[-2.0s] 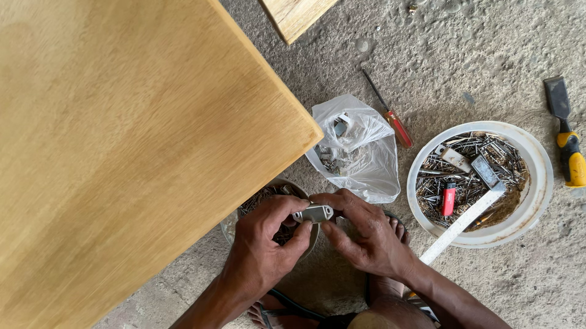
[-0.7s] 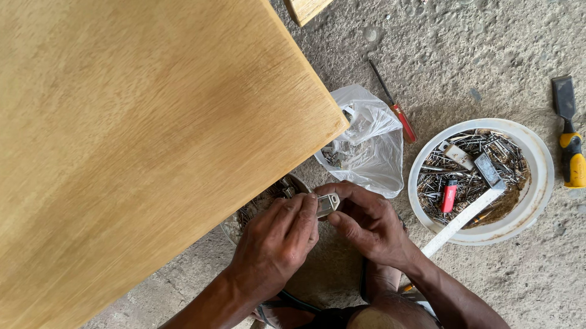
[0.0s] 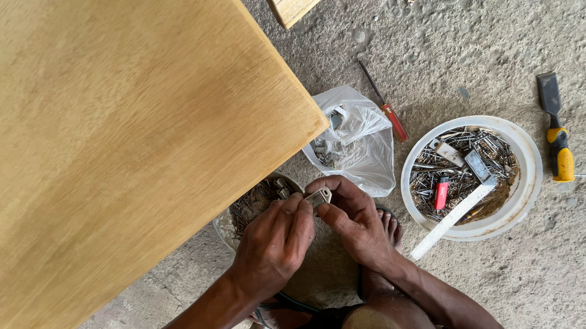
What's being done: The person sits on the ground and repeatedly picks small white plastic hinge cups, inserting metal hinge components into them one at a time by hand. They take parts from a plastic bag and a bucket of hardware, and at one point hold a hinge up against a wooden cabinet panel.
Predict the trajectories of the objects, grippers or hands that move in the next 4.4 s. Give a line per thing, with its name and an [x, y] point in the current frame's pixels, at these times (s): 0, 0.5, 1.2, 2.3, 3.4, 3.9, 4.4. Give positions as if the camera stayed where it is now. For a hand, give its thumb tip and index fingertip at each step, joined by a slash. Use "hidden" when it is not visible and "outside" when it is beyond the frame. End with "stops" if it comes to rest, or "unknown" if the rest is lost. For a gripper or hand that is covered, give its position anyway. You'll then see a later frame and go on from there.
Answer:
left hand: [311, 218]/[307, 198] [310, 214]/[302, 199] [310, 206]/[306, 202] [314, 212]/[308, 191] [312, 213]/[312, 196] [300, 201]/[307, 186] [303, 213]/[305, 191]
right hand: [322, 210]/[311, 193] [321, 204]/[310, 188] [321, 202]/[312, 183] [323, 204]/[315, 181] [322, 214]/[319, 201] [333, 196]/[316, 186] [333, 201]/[317, 189]

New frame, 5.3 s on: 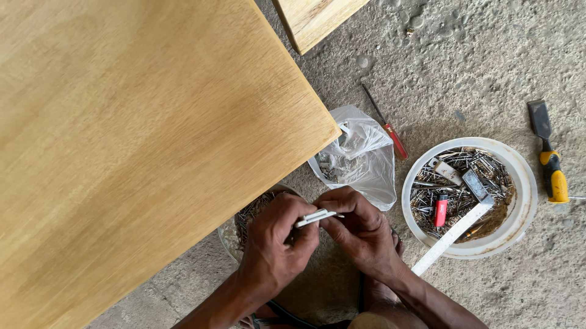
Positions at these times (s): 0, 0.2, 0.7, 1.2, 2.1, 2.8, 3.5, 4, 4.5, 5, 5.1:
white plastic magnetic catch: [314, 218] [314, 223] [326, 207] [318, 210] [318, 207] [319, 208] [312, 204] [314, 199] [330, 202] outside [5, 81]
left hand: [317, 219]/[311, 216] [315, 228]/[312, 216] [322, 228]/[321, 201] [320, 222]/[315, 207] [314, 223]/[311, 193] [311, 218]/[314, 195] [304, 211]/[311, 195] [304, 208]/[306, 184] [309, 213]/[310, 181] [306, 229]/[306, 198] [303, 232]/[304, 201]
right hand: [325, 225]/[323, 211] [323, 226]/[324, 216] [334, 211]/[340, 206] [326, 216]/[330, 210] [328, 213]/[329, 197] [335, 210]/[327, 203] [327, 214]/[325, 205] [334, 206]/[328, 195] [349, 195]/[348, 194] [66, 103]/[11, 69] [86, 105]/[32, 68]

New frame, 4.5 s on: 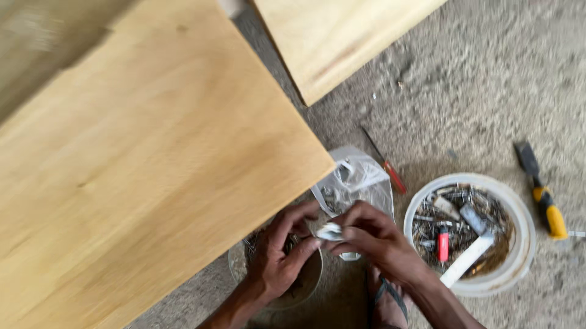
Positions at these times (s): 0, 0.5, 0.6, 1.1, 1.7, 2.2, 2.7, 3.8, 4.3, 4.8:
white plastic magnetic catch: [331, 232] [121, 142] [121, 140] outside [301, 201] [351, 234] [322, 251] [302, 232] [301, 231] [290, 230]
left hand: [313, 241]/[314, 212] [311, 258]/[311, 229] [308, 261]/[309, 232] [301, 258]/[301, 227] [282, 250]/[285, 224] [302, 269]/[302, 229] [321, 272]/[321, 232] [299, 249]/[299, 214] [295, 238]/[297, 219] [299, 242]/[293, 218]
right hand: [348, 225]/[347, 225] [156, 153]/[135, 135] [165, 154]/[141, 133] outside [339, 208]/[313, 185] [379, 247]/[359, 219] [345, 260]/[335, 245] [319, 253]/[312, 230] [319, 249]/[310, 228] [310, 252]/[300, 232]

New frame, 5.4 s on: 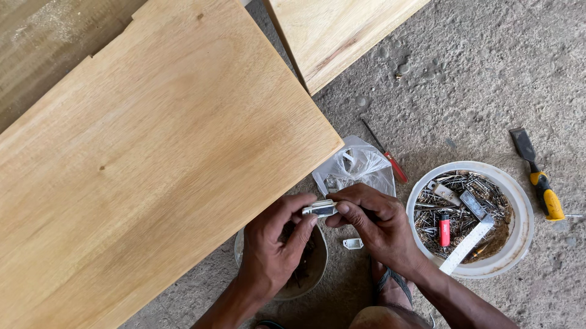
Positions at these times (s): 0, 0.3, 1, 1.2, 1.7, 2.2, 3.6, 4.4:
white plastic magnetic catch: [320, 209] [323, 213] [324, 225] [325, 216] [332, 215] [323, 219] [322, 210] [307, 223]
left hand: [313, 220]/[313, 201] [314, 220]/[315, 210] [328, 239]/[325, 209] [324, 230]/[319, 202] [327, 237]/[328, 212] [320, 228]/[318, 211] [306, 224]/[316, 199] [313, 228]/[312, 218]
right hand: [343, 208]/[329, 203] [341, 211]/[329, 207] [340, 216]/[333, 219] [342, 216]/[337, 218] [335, 223]/[331, 211] [336, 227]/[333, 212] [342, 217]/[339, 211] [326, 234]/[324, 233]

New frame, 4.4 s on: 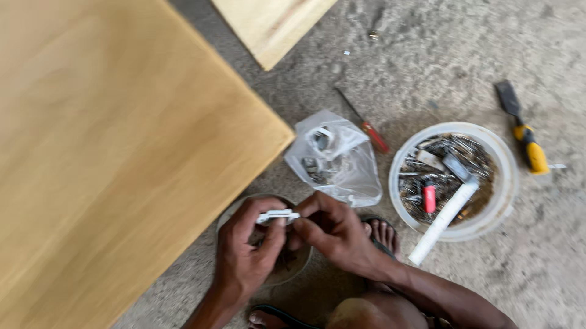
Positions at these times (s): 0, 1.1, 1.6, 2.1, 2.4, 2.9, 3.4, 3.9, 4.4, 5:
clear plastic bag of hardware: [334, 159] [329, 161] [337, 162] [347, 159] [340, 150] [326, 160] [339, 166] [339, 165] [337, 167] [336, 170]
left hand: [284, 222]/[282, 211] [288, 216]/[291, 205] [284, 217]/[292, 189] [297, 196]/[302, 180] [285, 208]/[286, 201] [295, 217]/[297, 211] [301, 228]/[303, 219] [299, 221]/[304, 214] [298, 217]/[302, 211] [299, 214]/[300, 206]
right hand: [301, 225]/[299, 224] [323, 167]/[316, 156] [345, 161]/[346, 152] [333, 153]/[321, 119] [320, 137]/[312, 118] [307, 156]/[305, 143] [326, 181]/[325, 168] [331, 175]/[327, 160] [333, 180]/[328, 164] [338, 179]/[330, 161]

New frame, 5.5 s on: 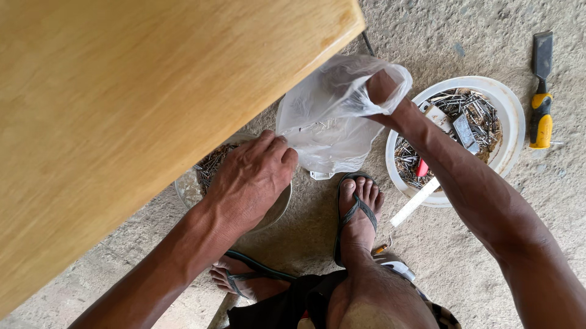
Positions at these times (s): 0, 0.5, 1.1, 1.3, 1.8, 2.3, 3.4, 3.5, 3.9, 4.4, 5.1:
white plastic magnetic catch: hidden [274, 170] [288, 150] [286, 149] [295, 142] [301, 140] [306, 157] [307, 155] [378, 245] hidden hidden
clear plastic bag of hardware: [335, 117] [336, 110] [336, 100] stops
left hand: [274, 167]/[281, 157] [268, 169]/[276, 162] [276, 159]/[282, 141] [276, 159]/[281, 139] [282, 162]/[280, 131] [287, 165]/[290, 133] [293, 175]/[290, 138] [294, 178]/[294, 139] [288, 152]/[271, 99] [299, 174]/[295, 142] [251, 226]/[253, 175]
right hand: [328, 104]/[325, 75] [328, 102]/[321, 85] [315, 167]/[304, 141] [314, 162]/[303, 142] [324, 152]/[310, 133] [335, 142]/[316, 135] [329, 185]/[338, 161] [330, 184]/[341, 163] unknown

